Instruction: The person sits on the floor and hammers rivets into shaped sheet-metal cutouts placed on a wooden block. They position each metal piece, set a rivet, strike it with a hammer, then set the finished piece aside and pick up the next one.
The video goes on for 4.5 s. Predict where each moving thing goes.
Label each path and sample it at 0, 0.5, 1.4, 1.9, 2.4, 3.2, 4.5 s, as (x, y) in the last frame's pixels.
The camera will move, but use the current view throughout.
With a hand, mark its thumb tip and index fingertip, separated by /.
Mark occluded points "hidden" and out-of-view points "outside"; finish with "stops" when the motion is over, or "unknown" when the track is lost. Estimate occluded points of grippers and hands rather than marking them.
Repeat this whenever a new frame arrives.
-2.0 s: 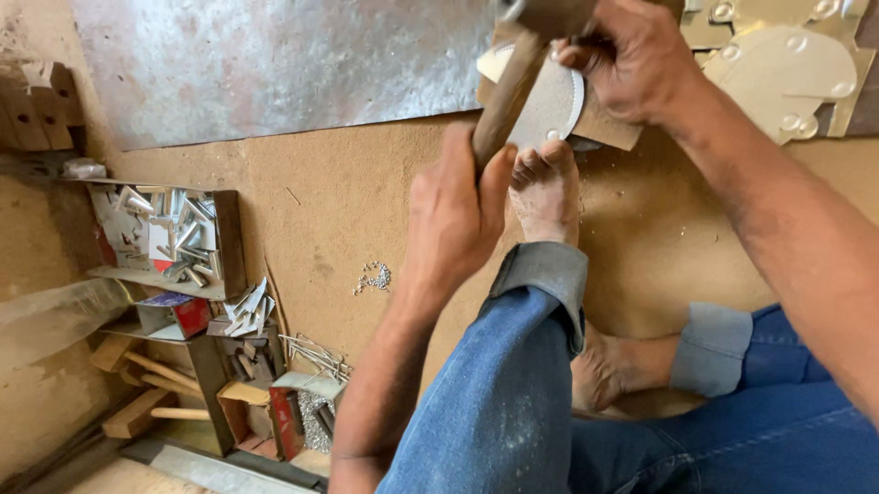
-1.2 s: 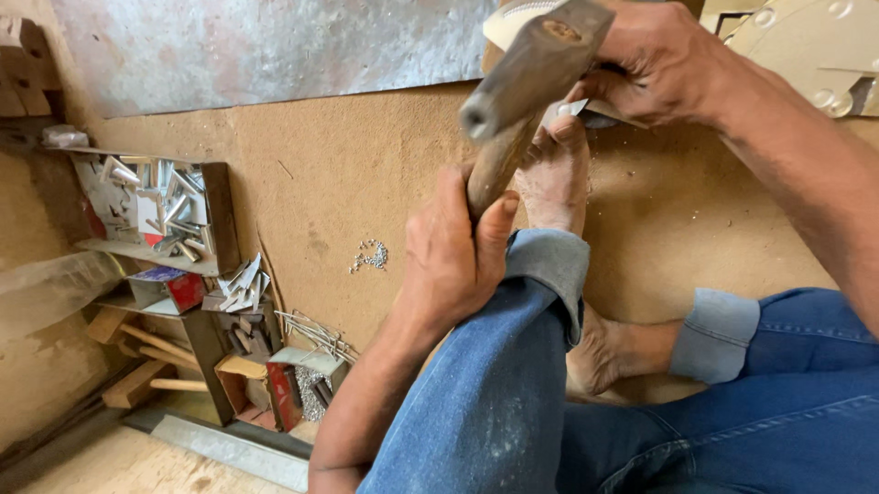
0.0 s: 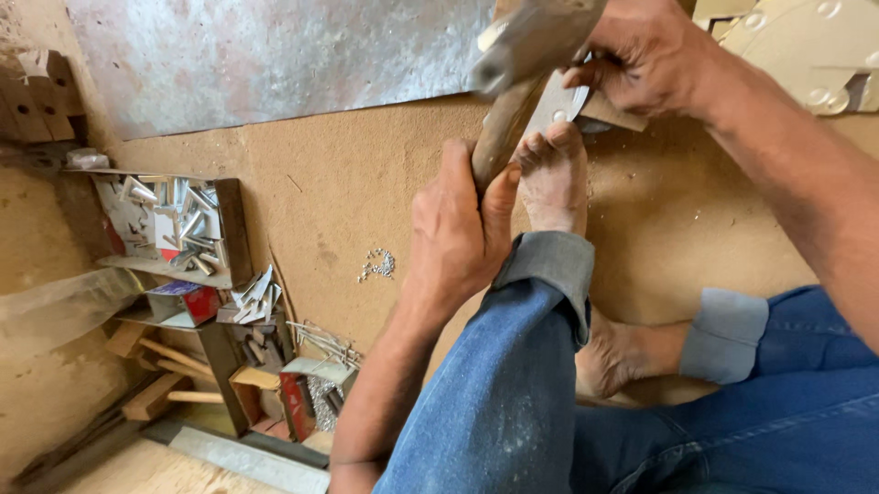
wooden-handled steel hammer: (510, 113) (503, 116) (512, 87) (508, 83) (478, 113) (455, 221) (455, 221)
dark steel punch: (578, 58) (576, 47) (573, 28) (574, 17) (572, 6) outside (605, 29)
notched round metal cutout with patterned rim: (552, 91) (552, 91) (552, 91) (552, 91) (552, 91) (546, 72) (524, 63)
left hand: (515, 162)/(487, 148) (514, 153)/(484, 142) (518, 146)/(490, 141) (516, 136)/(488, 128) (485, 174)/(472, 173) (499, 24)/(487, 17) (516, 79)/(479, 93)
right hand: (583, 61)/(549, 51) (568, 48)/(536, 33) (556, 34)/(547, 27) (542, 27)/(551, 27) (543, 5)/(553, 5) outside (557, 23)/(575, 23)

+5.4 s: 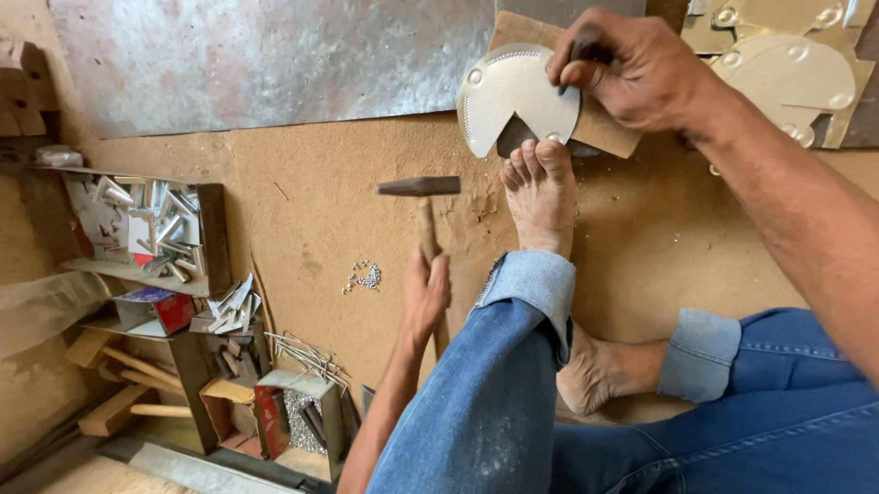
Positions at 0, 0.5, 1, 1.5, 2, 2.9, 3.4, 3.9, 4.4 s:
wooden-handled steel hammer: (429, 233) (467, 210) (516, 146) (516, 139) (505, 137) (507, 123) (510, 119) (520, 107) (521, 107)
dark steel punch: (580, 52) hidden hidden hidden (572, 89) (566, 71) (568, 59) (570, 51) hidden
left hand: (440, 258)/(439, 258) (481, 264)/(470, 229) (510, 205)/(483, 183) (512, 198)/(484, 174) (506, 188)/(478, 171) (508, 170)/(488, 149) (511, 167)/(486, 151) (519, 154)/(490, 136) (514, 155)/(487, 138)
right hand: (552, 75)/(552, 67) (569, 125)/(560, 110) (576, 115)/(551, 103) (574, 103)/(538, 89) (572, 96)/(540, 83) (563, 75)/(535, 68) (551, 71)/(532, 65) (531, 70)/(547, 63) unknown

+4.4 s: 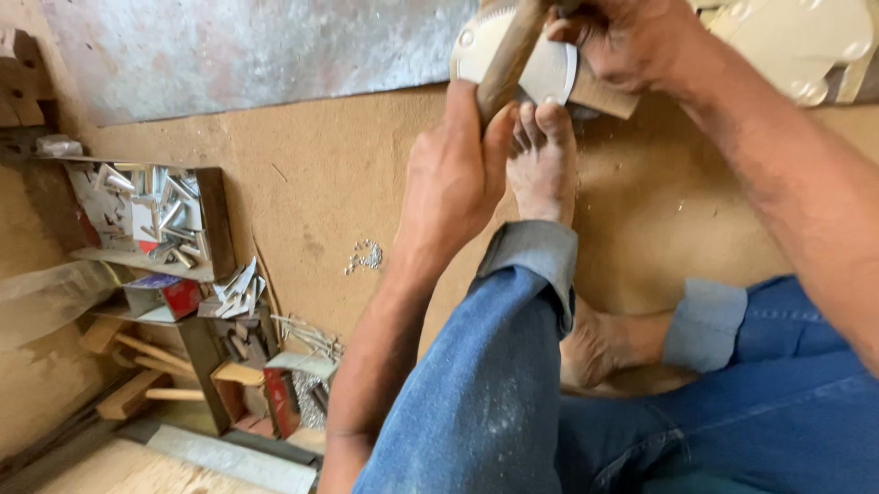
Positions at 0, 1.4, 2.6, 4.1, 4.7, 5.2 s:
wooden-handled steel hammer: (511, 58) (500, 100) (479, 103) (472, 80) (459, 233) (459, 233)
dark steel punch: hidden hidden (560, 31) outside outside (666, 67)
notched round metal cutout with patterned rim: (533, 58) (533, 58) (533, 58) (533, 58) (522, 54) (562, 30)
rectangular wooden block: (588, 85) (588, 85) (588, 85) (588, 85) (588, 85) (557, 49)
left hand: (511, 120)/(483, 104) (493, 165)/(462, 129) (499, 134)/(471, 119) (482, 143)/(468, 139) (479, 102)/(455, 83) (525, 26)/outside

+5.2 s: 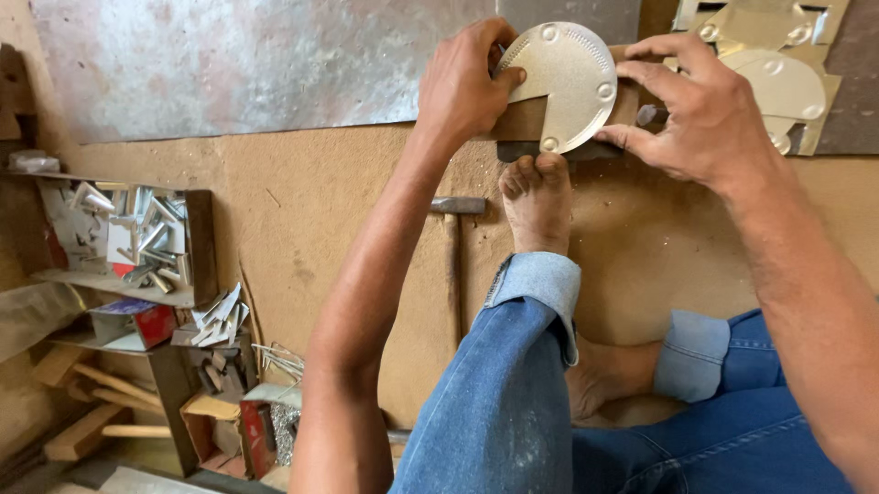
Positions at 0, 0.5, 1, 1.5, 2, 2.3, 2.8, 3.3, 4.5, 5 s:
wooden-handled steel hammer: (453, 258) (453, 258) (448, 257) (467, 234) (522, 155) (521, 148) (526, 153) (521, 159) (441, 109) (502, 83)
dark steel punch: (650, 117) (614, 72) (576, 78) hidden hidden hidden hidden hidden (563, 29) (555, 40)
notched round metal cutout with patterned rim: (563, 80) (536, 74) stops
rectangular wooden block: (560, 96) (539, 108) stops
left hand: (520, 73)/(508, 47) (465, 173)/(444, 145) (460, 279)/(461, 278) (476, 281)/(454, 249) (513, 220)/(485, 206) (512, 214)/(481, 203) (516, 210)/(483, 197) (516, 195)/(485, 175) (485, 173)/(432, 134) (497, 150)/(471, 145)
right hand: (606, 136)/(626, 72) (600, 81)/(607, 73) (553, 112)/(557, 106) (566, 137)/(551, 117) (565, 131)/(540, 108) (567, 116)/(540, 109) (550, 119)/(540, 104) (560, 100)/(554, 94) (551, 52)/(556, 50) (549, 38)/(549, 34)

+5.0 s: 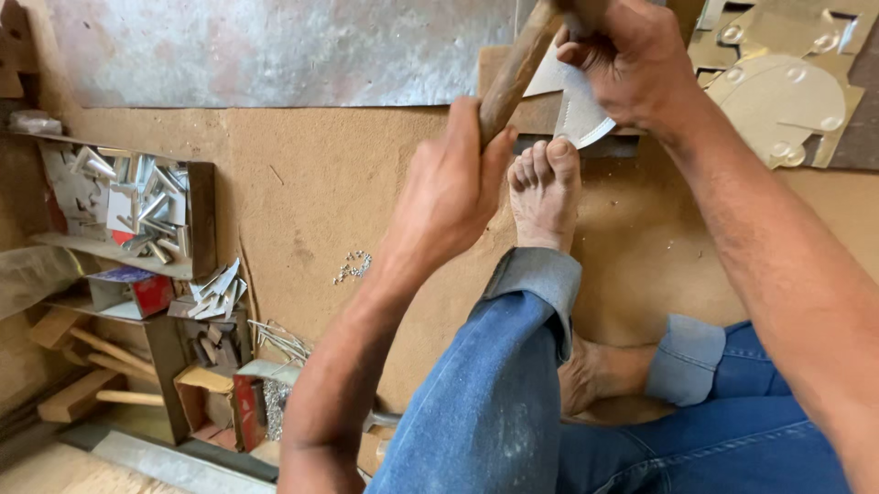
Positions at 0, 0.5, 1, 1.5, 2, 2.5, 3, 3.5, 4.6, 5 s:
wooden-handled steel hammer: (518, 71) (486, 161) (565, 102) (436, 260) (399, 244) (392, 242) (402, 250) (407, 251) (447, 277) (447, 277)
dark steel punch: (574, 30) (639, 62) (620, 82) (603, 125) outside outside (797, 120) (824, 121) (649, 149) (688, 131)
notched round metal cutout with patterned rim: (574, 82) (574, 82) (574, 82) (571, 75) (780, 1) outside outside outside hidden hidden
plain notched round metal cutout: (777, 104) (777, 104) (777, 104) (777, 104) (777, 104) (777, 104) (779, 107) (784, 118) (491, 111) (519, 115)
rectangular wooden block: (549, 104) (549, 104) (549, 104) (549, 104) (549, 104) (549, 104) (549, 104) (549, 104) (573, 104) (587, 90)
left hand: (507, 141)/(480, 134) (489, 209)/(473, 193) (539, 170)/(511, 142) (444, 282)/(437, 279) (434, 259)/(430, 264) (455, 233)/(451, 240) (426, 262)/(425, 270) (427, 270)/(423, 274) (475, 116)/(458, 94) (510, 118)/(493, 112)
right hand: (568, 27)/(569, 24) (602, 81)/(615, 75) (594, 81)/(596, 70) (602, 166)/(574, 133) outside outside (749, 112)/(813, 77) (793, 100)/(826, 88) (610, 178)/(630, 92) (625, 170)/(662, 104)

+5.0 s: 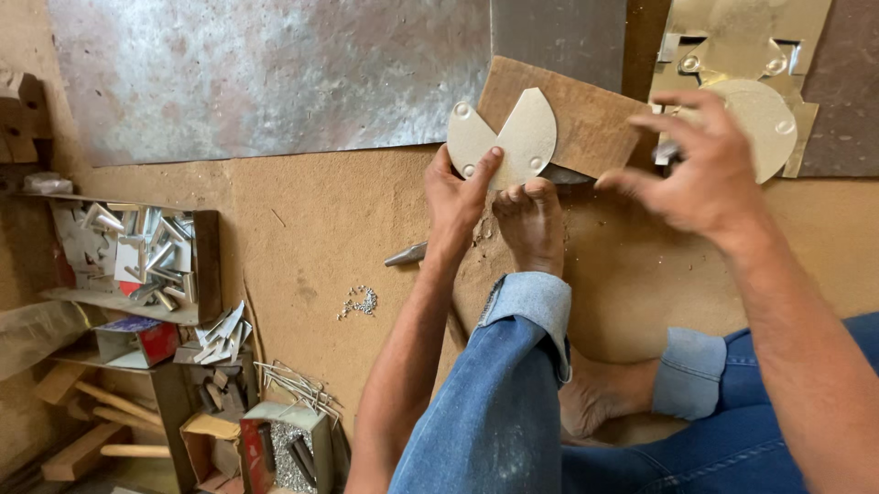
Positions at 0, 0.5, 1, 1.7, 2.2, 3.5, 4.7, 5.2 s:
wooden-handled steel hammer: (448, 305) (448, 305) (435, 293) (515, 162) (495, 181) (513, 148) (510, 173) (519, 161)
dark steel punch: (663, 152) (549, 110) (560, 82) hidden hidden (553, 104) hidden hidden
rectangular wooden block: (566, 121) (575, 155) stops
left hand: (497, 151)/(481, 146) (498, 150)/(478, 147) (454, 325)/(445, 322) (513, 220)/(482, 208) (489, 225)/(462, 194) (501, 210)/(476, 190) (508, 196)/(478, 173) (505, 188)/(471, 165)
right hand: (610, 192)/(637, 130) (521, 134)/(522, 118) (532, 102)/(530, 93) (560, 146)/(544, 136) (549, 144)/(535, 137) (550, 118)/(524, 115) unknown

